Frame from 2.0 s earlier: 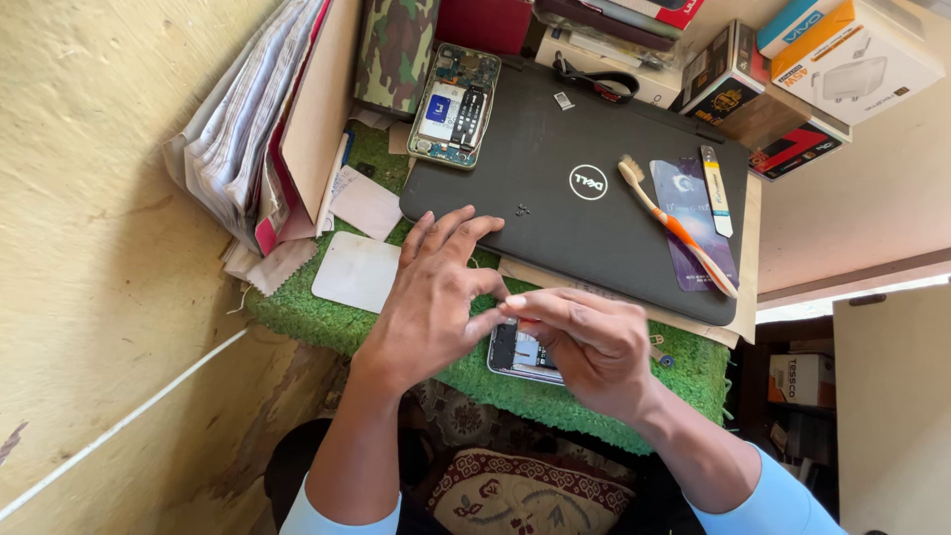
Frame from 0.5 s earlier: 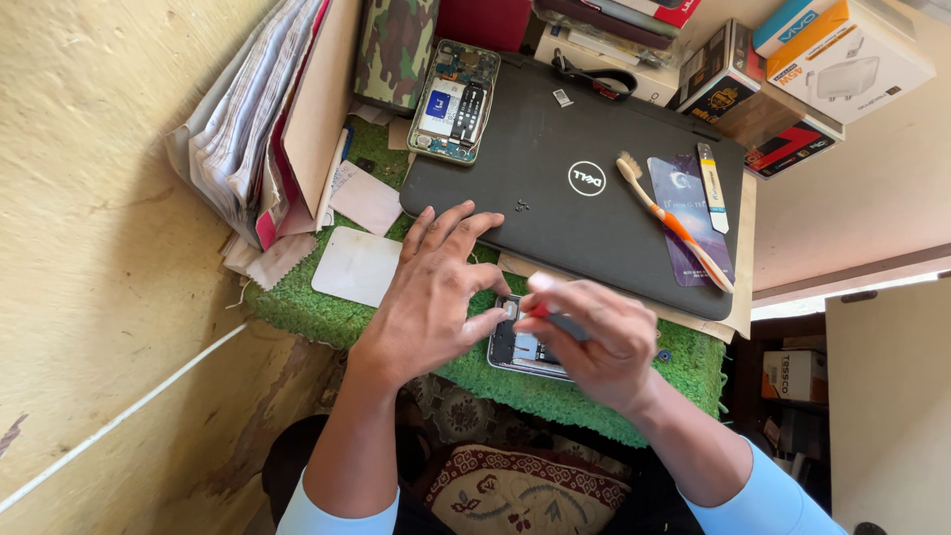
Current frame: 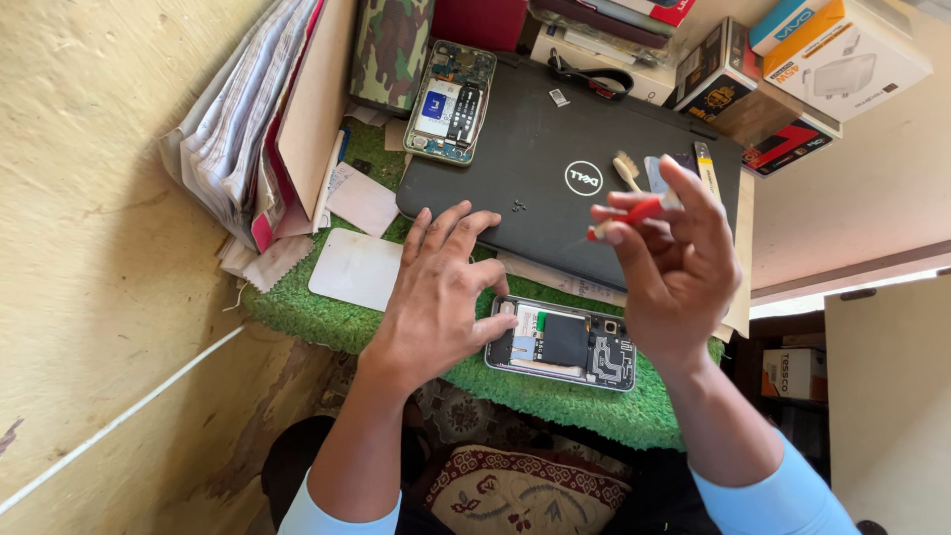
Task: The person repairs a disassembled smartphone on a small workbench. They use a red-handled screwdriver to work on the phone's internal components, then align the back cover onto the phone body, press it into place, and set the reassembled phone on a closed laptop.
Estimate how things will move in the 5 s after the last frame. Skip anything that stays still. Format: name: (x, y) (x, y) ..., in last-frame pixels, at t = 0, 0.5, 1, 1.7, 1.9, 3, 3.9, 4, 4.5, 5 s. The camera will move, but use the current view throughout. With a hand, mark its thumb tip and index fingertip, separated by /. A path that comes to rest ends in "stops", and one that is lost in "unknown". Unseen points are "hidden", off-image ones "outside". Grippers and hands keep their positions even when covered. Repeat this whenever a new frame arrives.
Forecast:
red-handled screwdriver: (624, 220) (573, 166) (571, 165) (559, 296) (550, 312) (550, 314) (524, 337) (521, 339) (505, 353) (508, 350)
left hand: (511, 323)/(493, 304) (498, 392)/(495, 293) (489, 383)/(498, 295) (485, 378)/(496, 295) (487, 377)/(497, 294) (487, 378)/(496, 294) (489, 373)/(491, 298) (496, 372)/(492, 296) (488, 374)/(487, 295) (487, 371)/(492, 295)
right hand: (619, 225)/(664, 169) (567, 174)/(597, 112) (565, 172)/(594, 113) (568, 303)/(579, 243) (554, 323)/(568, 264) (554, 329)/(567, 268) (519, 362)/(495, 346) (496, 364)/(494, 325) (514, 376)/(510, 351) (509, 367)/(497, 349)

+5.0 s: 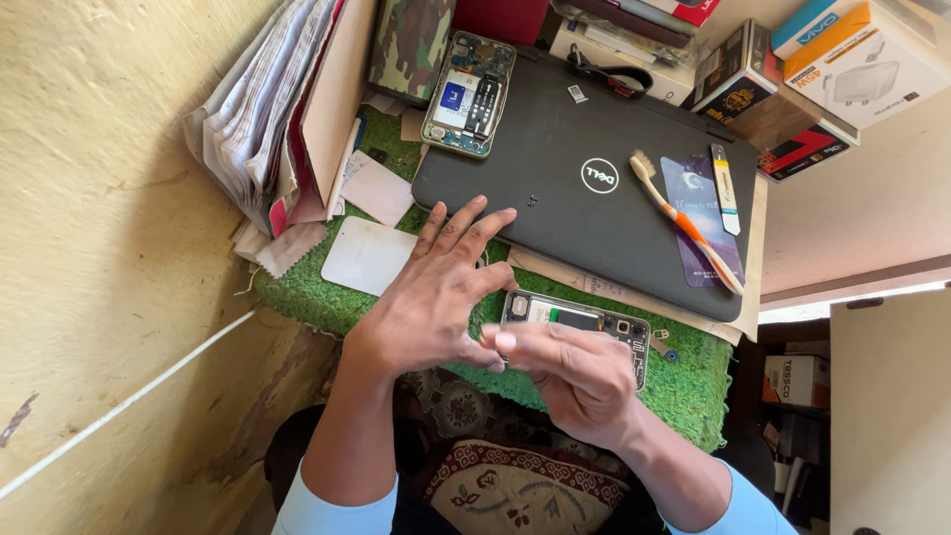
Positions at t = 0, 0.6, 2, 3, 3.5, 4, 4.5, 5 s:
red-handled screwdriver: (519, 344) (522, 340) (618, 142) (600, 162) (559, 240) (554, 243) (552, 246) (547, 261)
right hand: (519, 361)/(508, 342) (509, 360)/(522, 322) (607, 154)/(660, 85) (589, 177)/(635, 103) (555, 257)/(573, 181) (548, 260)/(564, 186) (544, 261)/(560, 192) (538, 269)/(541, 232)

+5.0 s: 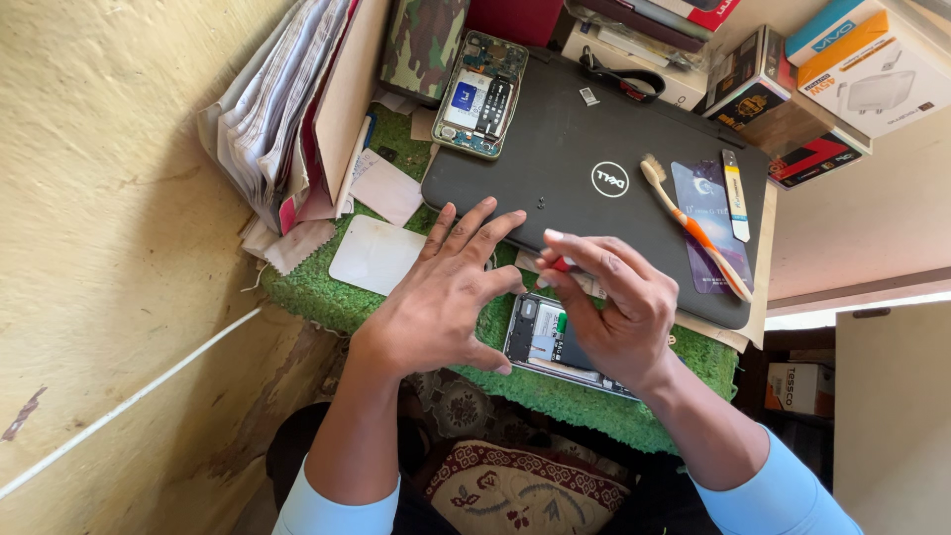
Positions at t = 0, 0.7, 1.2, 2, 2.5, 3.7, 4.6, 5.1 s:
red-handled screwdriver: (556, 265) (545, 276) (547, 269) (545, 268) (538, 272) (543, 263) (597, 156) (594, 158)
right hand: (545, 273)/(551, 236) (529, 286)/(541, 233) (540, 280)/(541, 240) (541, 280)/(538, 243) (539, 276)/(528, 244) (542, 263)/(541, 218) (592, 154)/(625, 96) (589, 159)/(621, 102)

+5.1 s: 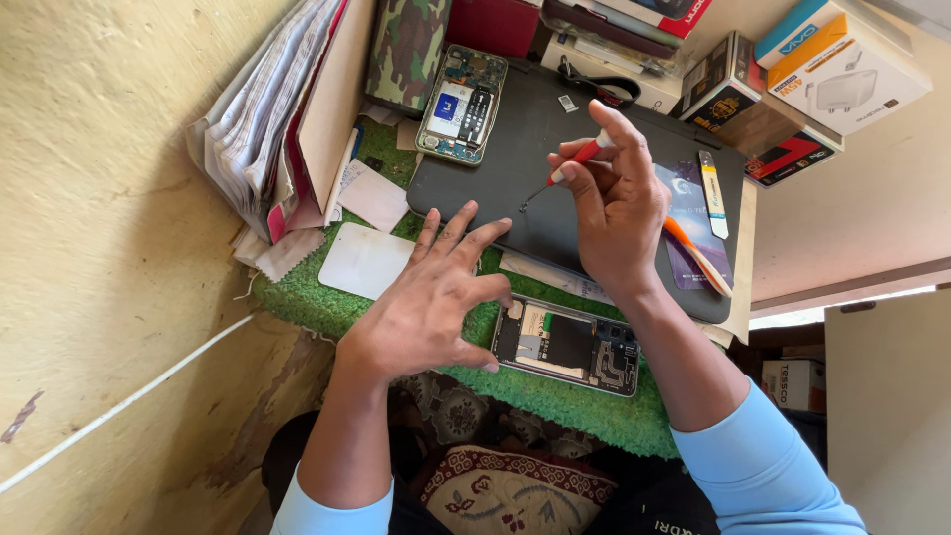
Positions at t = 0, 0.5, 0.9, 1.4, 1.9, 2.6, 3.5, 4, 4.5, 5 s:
red-handled screwdriver: (574, 162) (587, 163) (599, 159) (590, 162) (590, 163) (583, 232) (558, 265) (557, 266) (557, 267) (554, 273)
left hand: (491, 374)/(498, 308) (491, 374)/(497, 309) (490, 373)/(497, 308) (491, 374)/(497, 309) (491, 374)/(497, 309) (495, 370)/(495, 278) (493, 371)/(491, 297) stops
right hand: (569, 163)/(597, 107) (583, 162)/(610, 109) (597, 157)/(629, 105) (587, 160)/(618, 108) (587, 162)/(616, 110) (597, 232)/(606, 176) (561, 269)/(568, 212) (560, 272)/(569, 213) (559, 274)/(567, 215) (552, 285)/(563, 225)

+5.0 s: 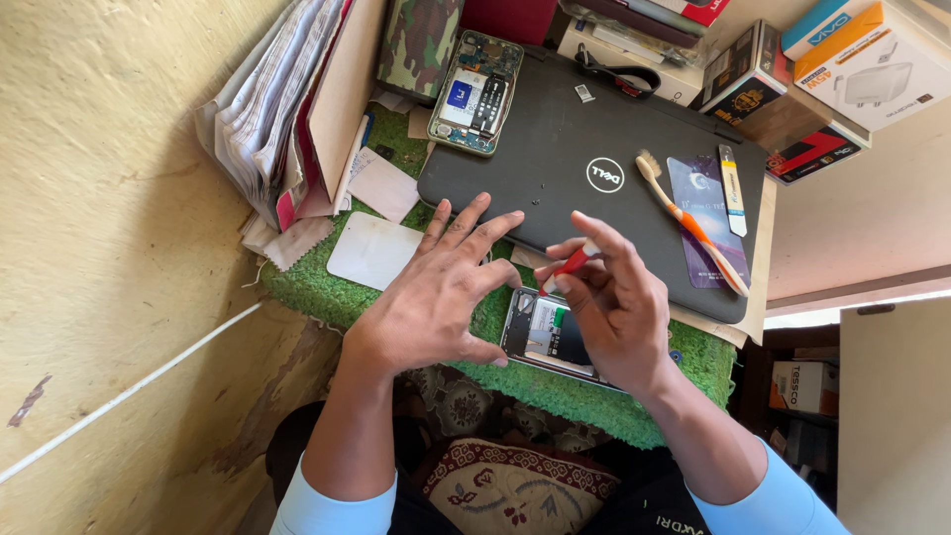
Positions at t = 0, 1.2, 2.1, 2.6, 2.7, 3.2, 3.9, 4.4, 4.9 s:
red-handled screwdriver: (566, 267) (564, 267) (572, 264) (566, 267) (565, 266) (563, 271) (560, 281) (561, 279) (548, 301)
left hand: (498, 363)/(506, 289) (498, 362)/(514, 291) (517, 314)/(514, 296) stops
right hand: (563, 280)/(577, 219) (551, 278)/(576, 214) (562, 273)/(589, 209) (550, 282)/(576, 218) (551, 282)/(576, 218) (550, 283)/(573, 222) (537, 294)/(567, 233) (541, 293)/(568, 231) (520, 314)/(546, 261)

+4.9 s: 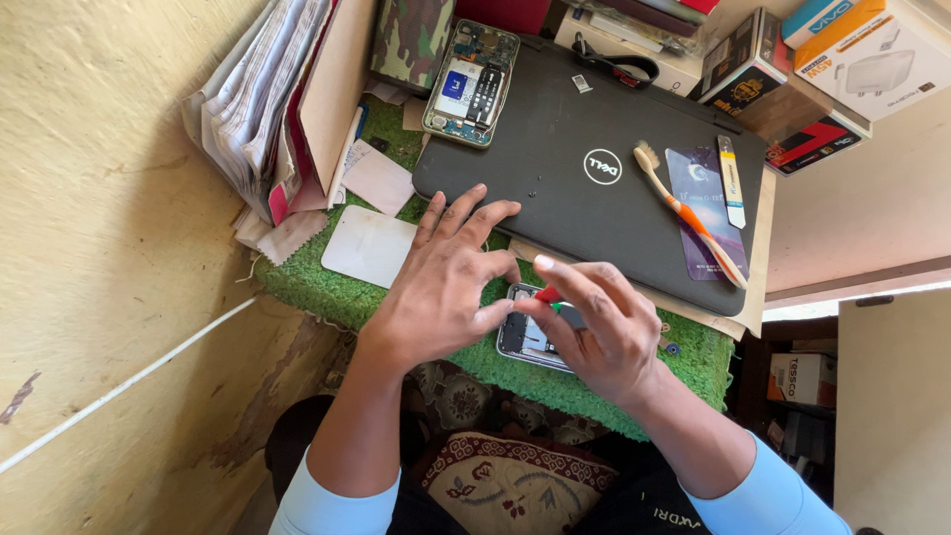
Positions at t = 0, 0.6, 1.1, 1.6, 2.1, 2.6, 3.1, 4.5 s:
red-handled screwdriver: (545, 294) (530, 288) (524, 295) (527, 296) (530, 300) (524, 291) (640, 137) (598, 242)
left hand: (513, 304)/(500, 288) (503, 367)/(519, 258) (505, 368)/(517, 267) (496, 367)/(508, 277) (497, 365)/(508, 275) (500, 366)/(513, 277) (503, 360)/(514, 276) (508, 361)/(520, 276)
right hand: (517, 307)/(543, 254) (532, 309)/(521, 268) (533, 304)/(517, 276) (524, 303)/(521, 272) (515, 307)/(518, 272) (512, 307)/(515, 264) (626, 146)/(676, 76) (600, 255)/(625, 187)

